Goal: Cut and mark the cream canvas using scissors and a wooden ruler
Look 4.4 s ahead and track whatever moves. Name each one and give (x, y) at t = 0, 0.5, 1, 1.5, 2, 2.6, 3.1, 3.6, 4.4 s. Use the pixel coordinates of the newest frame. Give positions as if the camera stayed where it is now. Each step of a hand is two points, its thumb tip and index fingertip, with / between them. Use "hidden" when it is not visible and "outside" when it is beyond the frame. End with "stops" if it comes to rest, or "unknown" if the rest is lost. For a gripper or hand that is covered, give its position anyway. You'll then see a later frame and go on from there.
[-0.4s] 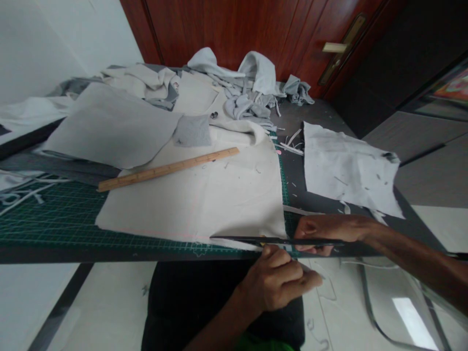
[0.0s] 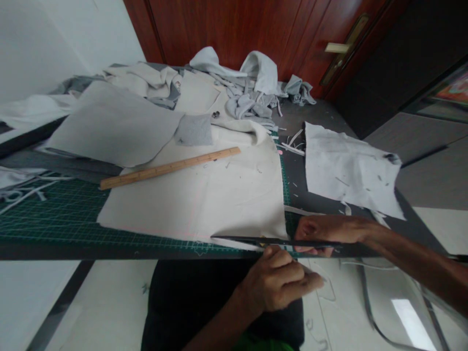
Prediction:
black tailor scissors: (273, 242) (280, 247) (277, 246) (268, 242) (264, 241) (264, 239) (263, 240) (261, 244) (259, 241)
left hand: (314, 277)/(315, 280) (308, 281)/(314, 287) (313, 290)/(316, 291) (316, 292)/(319, 294) (322, 296)/(324, 298) (321, 293)/(326, 297) (321, 295)/(331, 298) (327, 300)/(331, 302) (329, 306)/(335, 305)
right hand: (294, 254)/(315, 252) (303, 255)/(320, 259) (306, 272)/(323, 258) (291, 258)/(316, 252) (285, 250)/(310, 251) (285, 243)/(310, 250) (284, 259)/(308, 252) (283, 270)/(309, 255) (278, 257)/(308, 252)

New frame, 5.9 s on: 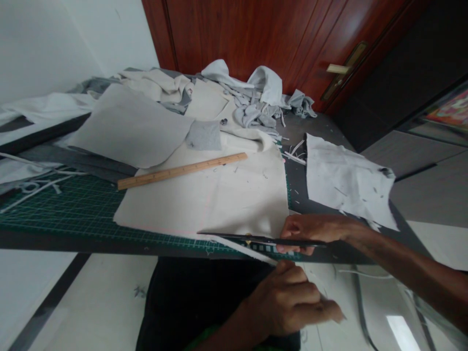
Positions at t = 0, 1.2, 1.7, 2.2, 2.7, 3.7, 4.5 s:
black tailor scissors: (258, 240) (256, 241) (252, 241) (254, 241) (251, 240) (244, 240) (241, 239)
left hand: (335, 311)/(342, 311) (332, 314)/(343, 312) (337, 314)/(342, 311) (332, 318)/(343, 314) (336, 319)/(346, 318) (340, 330)/(346, 327) (342, 338)/(354, 334)
right hand: (274, 247)/(304, 252) (271, 252)/(297, 255) (268, 256)/(295, 255) (270, 255)/(294, 254) (268, 253)/(291, 253) (260, 255)/(285, 255) (256, 256)/(283, 254)

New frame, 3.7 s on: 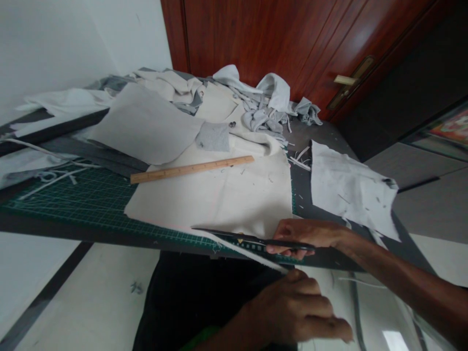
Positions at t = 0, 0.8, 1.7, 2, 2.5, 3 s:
black tailor scissors: (250, 240) (247, 239) (243, 237) (241, 237) stops
left hand: (341, 335)/(347, 332) (343, 342)/(355, 338) (346, 344)/(358, 340) outside/(362, 346) outside/(365, 349) outside
right hand: (266, 255)/(290, 257) (262, 256)/(287, 256) (259, 254)/(282, 254) (255, 252)/(279, 254) stops

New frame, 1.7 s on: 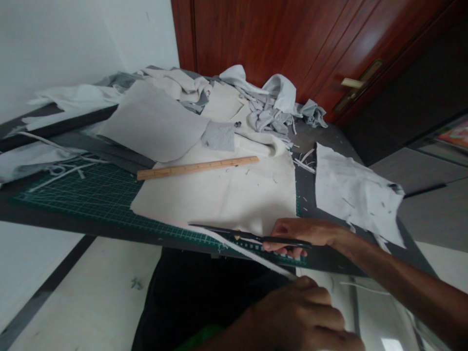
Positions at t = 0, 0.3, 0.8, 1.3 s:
left hand: (349, 348)/(362, 344) outside/(366, 350) outside outside

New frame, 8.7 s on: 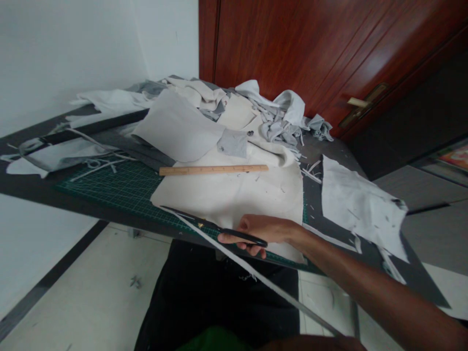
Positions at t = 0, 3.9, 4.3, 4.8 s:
black tailor scissors: (211, 226) (345, 210) (334, 208) (321, 204)
right hand: (215, 241)/(243, 250) (348, 222)/(348, 240) (337, 222)/(343, 240) (334, 217)/(345, 224)

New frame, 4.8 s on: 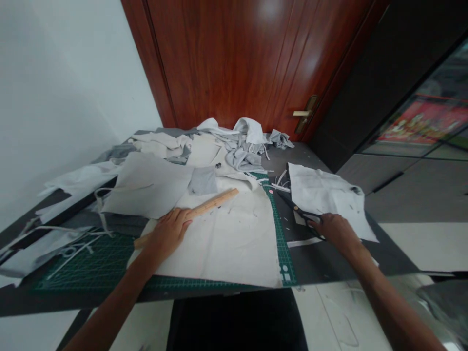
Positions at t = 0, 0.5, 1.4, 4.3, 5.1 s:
wooden ruler: (190, 214) (161, 214) (169, 234) (172, 207) (169, 212)
large cream canvas sheet: (218, 236) (218, 236) (233, 230) stops
left hand: (189, 220)/(191, 214) (164, 216)/(160, 216) (167, 239)/(164, 246) unknown
right hand: (311, 222)/(323, 225) (307, 220)/(309, 221) (285, 221)/(286, 222) (323, 232)/(320, 225) (317, 227)/(315, 222)

